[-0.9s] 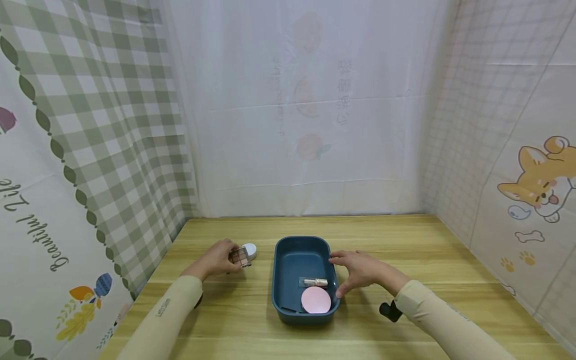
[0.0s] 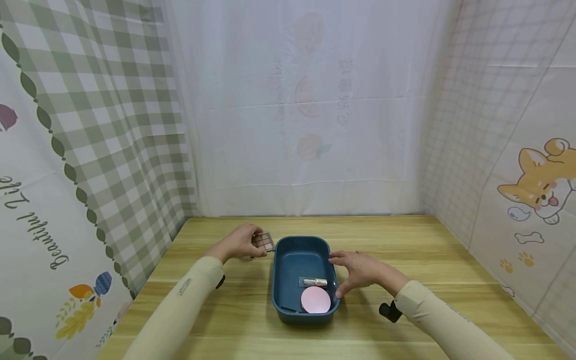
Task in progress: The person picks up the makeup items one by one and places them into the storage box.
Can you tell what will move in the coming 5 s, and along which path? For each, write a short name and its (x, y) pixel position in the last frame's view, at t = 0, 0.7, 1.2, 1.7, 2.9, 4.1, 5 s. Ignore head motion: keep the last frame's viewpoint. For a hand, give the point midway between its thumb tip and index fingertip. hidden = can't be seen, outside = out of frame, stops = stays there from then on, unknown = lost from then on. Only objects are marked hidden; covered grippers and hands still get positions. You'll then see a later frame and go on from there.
eyeshadow palette: (264, 242) (285, 242) (298, 248) (308, 259) (309, 269) stops
left hand: (269, 245) (291, 245) (304, 251) (315, 262) (318, 262) (275, 235) (251, 247)

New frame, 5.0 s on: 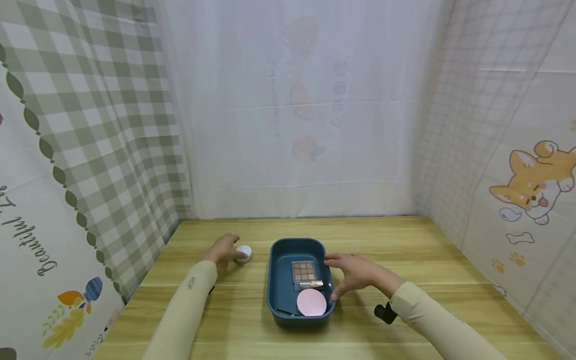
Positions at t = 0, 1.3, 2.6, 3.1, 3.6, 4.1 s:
small round white jar: (243, 253) (244, 253) (250, 248) (262, 249) (271, 255) (281, 265)
left hand: (246, 249) (250, 258) (257, 252) (270, 252) (280, 258) (289, 268)

